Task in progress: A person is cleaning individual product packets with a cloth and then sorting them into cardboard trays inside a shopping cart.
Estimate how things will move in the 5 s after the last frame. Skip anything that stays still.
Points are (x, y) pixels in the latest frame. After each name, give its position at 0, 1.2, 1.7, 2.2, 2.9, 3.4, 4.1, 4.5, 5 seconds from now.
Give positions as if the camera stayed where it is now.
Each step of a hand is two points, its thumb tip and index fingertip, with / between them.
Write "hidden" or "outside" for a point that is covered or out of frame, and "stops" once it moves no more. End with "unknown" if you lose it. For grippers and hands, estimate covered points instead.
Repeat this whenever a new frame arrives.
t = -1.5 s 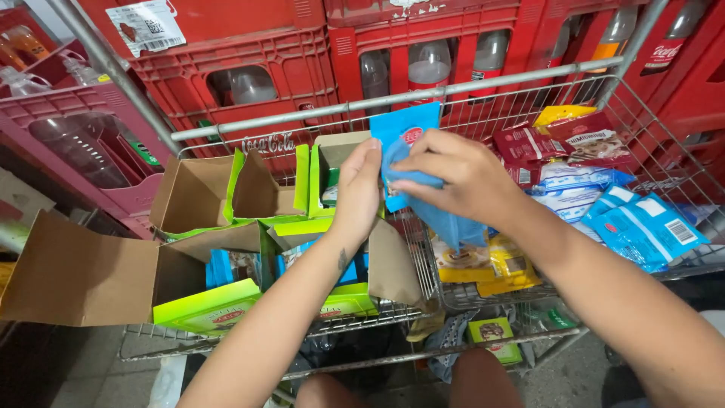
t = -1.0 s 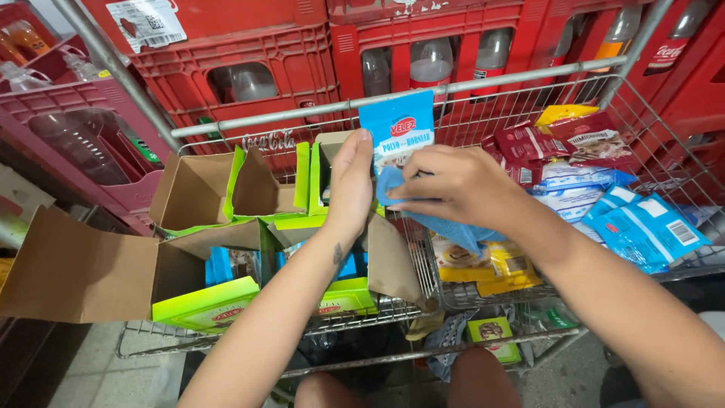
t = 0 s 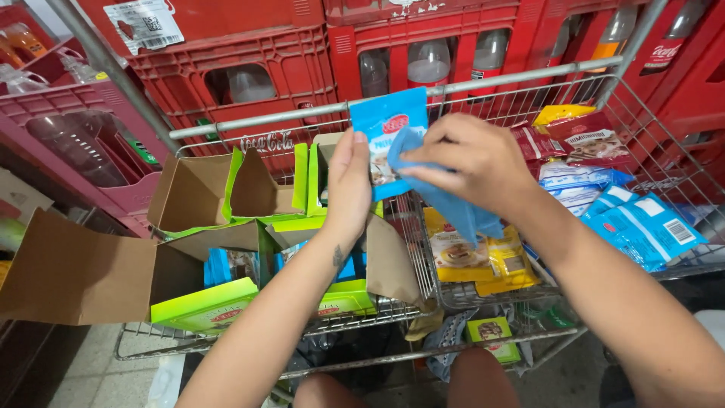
blue baking powder packet: (391, 142) (396, 149) (391, 143) (401, 150) (413, 152) (403, 139) (416, 154) (398, 132) (417, 151)
blue cleaning cloth: (447, 195) (455, 189) (463, 168) (467, 171) (459, 167) (437, 195) (459, 166) (440, 199) (460, 166)
left hand: (364, 137)/(376, 120) (368, 138)/(380, 123) (355, 132)/(377, 130) (369, 135)/(386, 139) (384, 143)/(406, 130) (371, 149)/(378, 132) (399, 146)/(420, 130) (364, 146)/(383, 135) (395, 146)/(405, 124)
right hand: (409, 165)/(408, 156) (416, 152)/(414, 142) (428, 135)/(432, 120) (430, 127)/(434, 111) (438, 109)/(443, 99) (398, 169)/(396, 158) (433, 117)/(440, 105) (402, 168)/(400, 160) (437, 116)/(439, 105)

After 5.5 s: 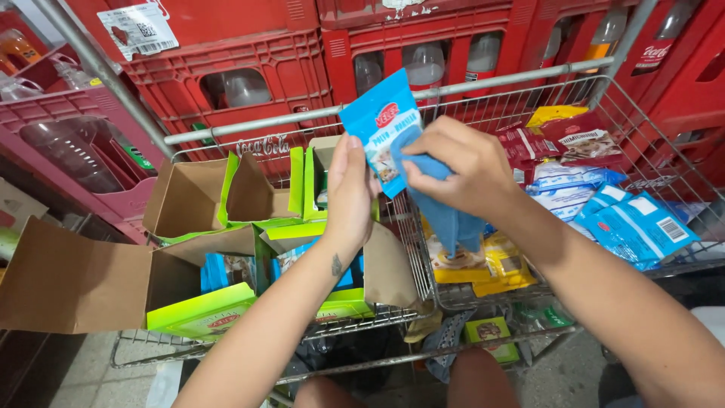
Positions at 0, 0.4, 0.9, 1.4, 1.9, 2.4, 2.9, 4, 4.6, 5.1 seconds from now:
blue baking powder packet: (387, 133) (406, 146) (388, 134) (408, 158) (401, 151) (395, 168) (410, 172) (405, 170) (405, 145) (399, 138)
blue cleaning cloth: (445, 206) (454, 172) (448, 206) (457, 177) (467, 167) (468, 207) (467, 194) (442, 184) (459, 166) (437, 198)
left hand: (354, 152)/(363, 135) (378, 148)/(388, 126) (356, 149)/(361, 131) (392, 146)/(397, 123) (363, 143)/(381, 149) (379, 144)/(389, 134) (391, 147)/(402, 128) (408, 176)/(416, 144) (383, 151)/(394, 125) (381, 151)/(380, 122)
right hand: (403, 157)/(402, 152) (430, 119)/(432, 111) (401, 168)/(400, 165) (421, 132)/(417, 123) (443, 104)/(451, 89) (428, 149)/(401, 102) (427, 133)/(423, 124) (405, 152)/(412, 140) (447, 105)/(450, 93) (399, 153)/(394, 140)

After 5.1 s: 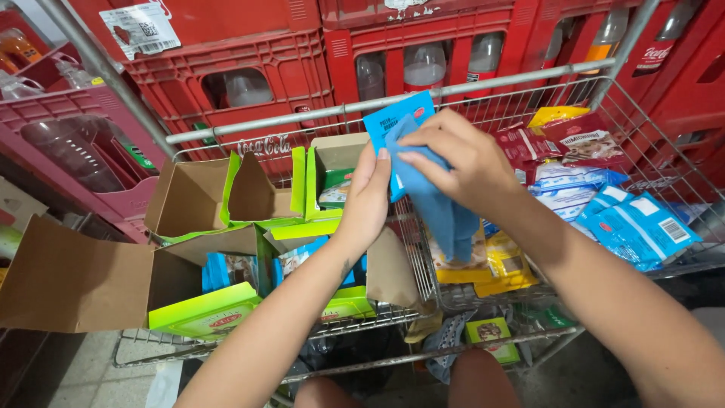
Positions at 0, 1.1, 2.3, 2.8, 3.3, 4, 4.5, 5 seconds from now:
blue baking powder packet: (401, 138) (384, 129) (372, 125) (380, 127) (396, 132) (405, 139) (403, 145) (406, 160)
blue cleaning cloth: (439, 198) (449, 173) (430, 194) (437, 183) (430, 198) (445, 174) (445, 179) (442, 180)
left hand: (384, 152)/(382, 122) (360, 148)/(367, 128) (348, 138)/(357, 124) (356, 148)/(361, 130) (379, 141)/(385, 118) (406, 155)/(400, 116) (397, 158)/(394, 124) (410, 160)/(419, 132)
right hand: (402, 153)/(397, 140) (431, 120)/(430, 110) (405, 147)/(400, 139) (421, 135)/(419, 124) (399, 156)/(392, 149) (426, 127)/(426, 113) (425, 129)/(423, 119) (423, 136)/(418, 127)

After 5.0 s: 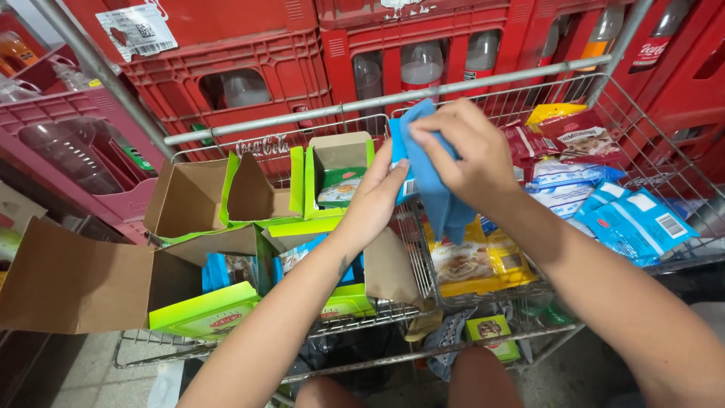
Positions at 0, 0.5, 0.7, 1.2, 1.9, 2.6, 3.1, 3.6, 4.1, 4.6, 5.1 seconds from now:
blue baking powder packet: (403, 159) (407, 150) (410, 152) (361, 129) (381, 135) (400, 149) (391, 143) (404, 152) (391, 143) (413, 175) (396, 147)
blue cleaning cloth: (438, 178) (457, 160) (457, 162) (450, 196) (445, 202) (443, 192) (446, 197) (440, 202) (439, 221) (450, 184) (446, 215)
left hand: (407, 159)/(416, 131) (393, 152)/(402, 128) (398, 151)/(407, 126) (344, 138)/(337, 118) (362, 142)/(361, 114) (385, 147)/(392, 122) (370, 142)/(377, 116) (385, 152)/(396, 135) (361, 139)/(374, 123) (400, 148)/(424, 136) (365, 142)/(383, 127)
right hand: (420, 134)/(414, 125) (443, 104)/(445, 92) (430, 114)/(440, 89) (405, 148)/(401, 138) (398, 163)/(396, 149) (402, 154)/(400, 136) (401, 159)/(402, 149) (399, 166)/(395, 150) (394, 202)/(401, 199) (415, 141)/(414, 127) (399, 193)/(397, 189)

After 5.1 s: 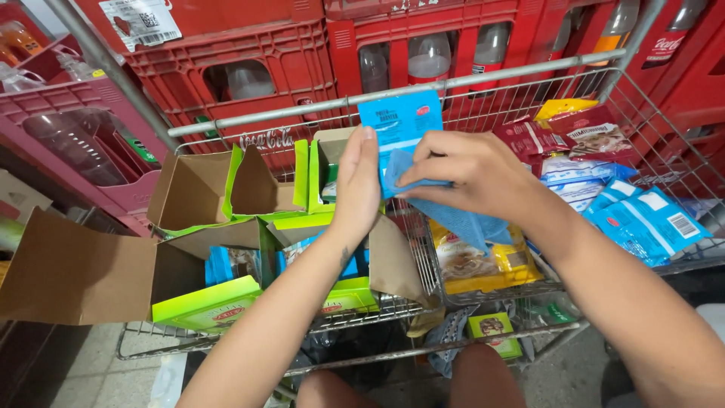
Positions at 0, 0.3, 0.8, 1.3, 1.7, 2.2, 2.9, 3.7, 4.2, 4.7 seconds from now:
blue baking powder packet: (402, 141) (415, 160) (389, 134) (420, 162) (392, 147) (411, 158) (417, 154) (386, 128) (406, 152) (382, 120)
blue cleaning cloth: (453, 211) (462, 177) (463, 196) (472, 165) (458, 190) (472, 167) (456, 168) (450, 169) (440, 178) (452, 171)
left hand: (370, 135)/(389, 120) (401, 141)/(418, 120) (357, 128)/(378, 126) (397, 141)/(414, 150) (363, 129)/(381, 137) (383, 133)/(402, 140) (402, 148)/(418, 127) (353, 139)/(369, 132) (389, 151)/(404, 138) (355, 131)/(378, 121)
right hand: (405, 188)/(404, 184) (422, 139)/(418, 125) (413, 178)/(409, 161) (437, 116)/(442, 100) (415, 171)/(413, 153) (437, 113)/(446, 101) (433, 115)/(435, 109) (428, 116)/(432, 103) (407, 148)/(407, 133) (422, 134)/(425, 117)

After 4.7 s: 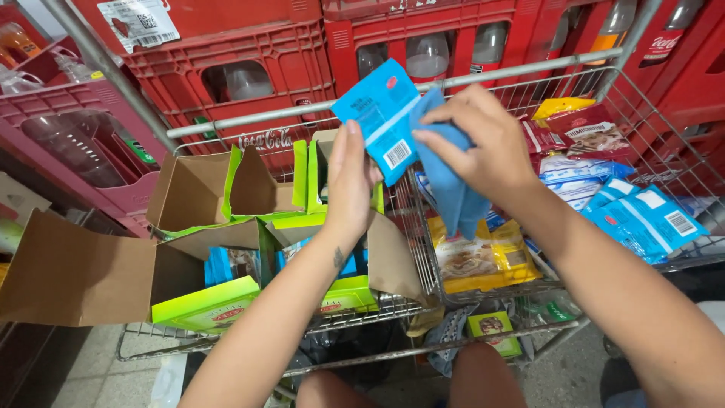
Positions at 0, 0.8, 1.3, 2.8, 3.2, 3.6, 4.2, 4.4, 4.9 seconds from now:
blue baking powder packet: (382, 121) (389, 128) (414, 156) (416, 175) (415, 163) (407, 148) (418, 171) (422, 136) (423, 127)
blue cleaning cloth: (451, 172) (439, 199) (460, 167) (449, 184) (461, 175) (491, 167) (493, 196) (496, 182) (494, 179)
left hand: (354, 132)/(378, 122) (353, 138)/(377, 134) (391, 144)/(404, 135) (411, 149)/(433, 132) (411, 146)/(419, 118) (370, 133)/(387, 128) (398, 140)/(402, 128) (390, 134)/(401, 120) (414, 147)/(414, 129)
right hand: (421, 135)/(424, 118) (400, 172)/(399, 163) (435, 113)/(437, 102) (411, 146)/(410, 134) (430, 122)/(438, 110) (456, 89)/(467, 82) (434, 162)/(423, 148) (438, 130)/(442, 118) (443, 114)/(462, 112)

